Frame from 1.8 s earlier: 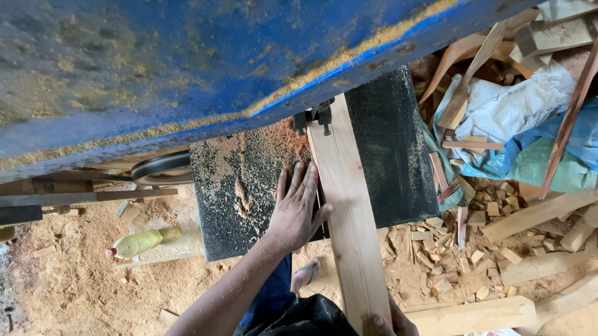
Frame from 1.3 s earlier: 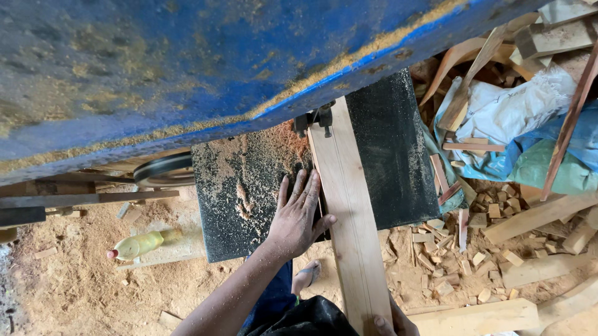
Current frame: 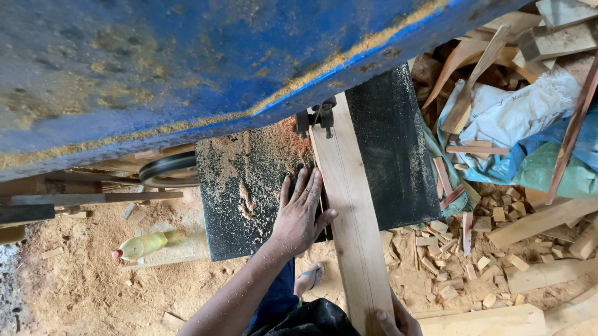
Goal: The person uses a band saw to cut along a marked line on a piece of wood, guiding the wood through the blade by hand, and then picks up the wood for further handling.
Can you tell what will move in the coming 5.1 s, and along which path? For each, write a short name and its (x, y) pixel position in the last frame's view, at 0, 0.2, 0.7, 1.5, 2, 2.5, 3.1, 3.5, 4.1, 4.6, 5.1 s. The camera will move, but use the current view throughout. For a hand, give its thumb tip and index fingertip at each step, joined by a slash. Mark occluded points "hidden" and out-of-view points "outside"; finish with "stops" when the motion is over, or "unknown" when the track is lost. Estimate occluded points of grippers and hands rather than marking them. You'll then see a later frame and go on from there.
right hand: (381, 308)/(388, 287) (381, 308)/(387, 285) (380, 306)/(386, 284) (378, 304)/(386, 284) (377, 303)/(385, 281) (377, 300)/(385, 280) (377, 299)/(386, 280) (377, 296)/(385, 277) (377, 295)/(385, 275) (378, 292)/(385, 273) (377, 289)/(384, 270)

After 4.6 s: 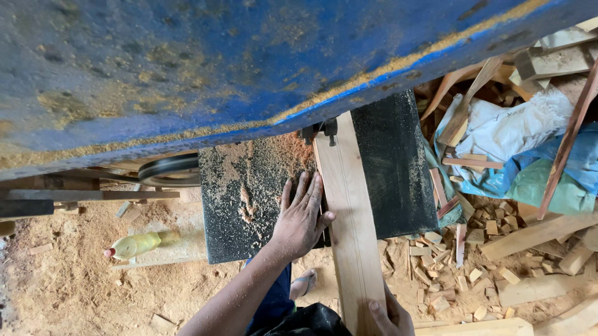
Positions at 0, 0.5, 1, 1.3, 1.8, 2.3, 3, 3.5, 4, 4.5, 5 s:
small wood offcut: hidden hidden hidden hidden hidden hidden hidden hidden (294, 134) (270, 164) (270, 164)
left hand: (335, 215)/(317, 176) (333, 210)/(316, 174) (332, 210)/(316, 175) (332, 209)/(315, 174) (331, 207)/(315, 173) (331, 203)/(316, 171) (330, 201)/(315, 169) (328, 198)/(315, 168) (298, 143)/(291, 139) (334, 240)/(311, 191) (345, 252)/(320, 198)
right hand: (374, 299)/(381, 281) (373, 297)/(380, 277) (373, 299)/(381, 280) (371, 298)/(378, 277) (371, 293)/(378, 275) (371, 291)/(378, 273) (370, 286)/(377, 270) (370, 286)/(377, 268) (372, 283)/(379, 266) (371, 280)/(377, 263) (369, 278)/(375, 263)

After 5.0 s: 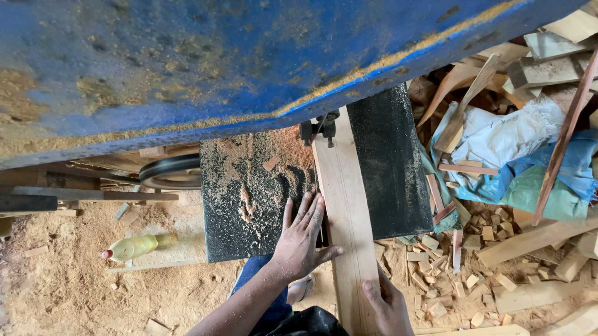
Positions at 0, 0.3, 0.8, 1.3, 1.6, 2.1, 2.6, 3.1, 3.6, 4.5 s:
left hand: (344, 251)/(319, 198) (344, 249)/(319, 197) (342, 246)/(319, 196) (342, 244)/(319, 195) (343, 242)/(318, 193) (342, 240)/(318, 192) (341, 237)/(317, 190) (340, 236)/(317, 189) (339, 234)/(316, 188) (337, 227)/(315, 184)
right hand: (367, 279)/(374, 265) (367, 278)/(372, 264) (367, 276)/(373, 261) (367, 274)/(373, 258) (367, 274)/(373, 256) (366, 272)/(372, 256) (366, 272)/(370, 254) (365, 268)/(372, 253) (365, 268)/(369, 250) (363, 259)/(367, 242)

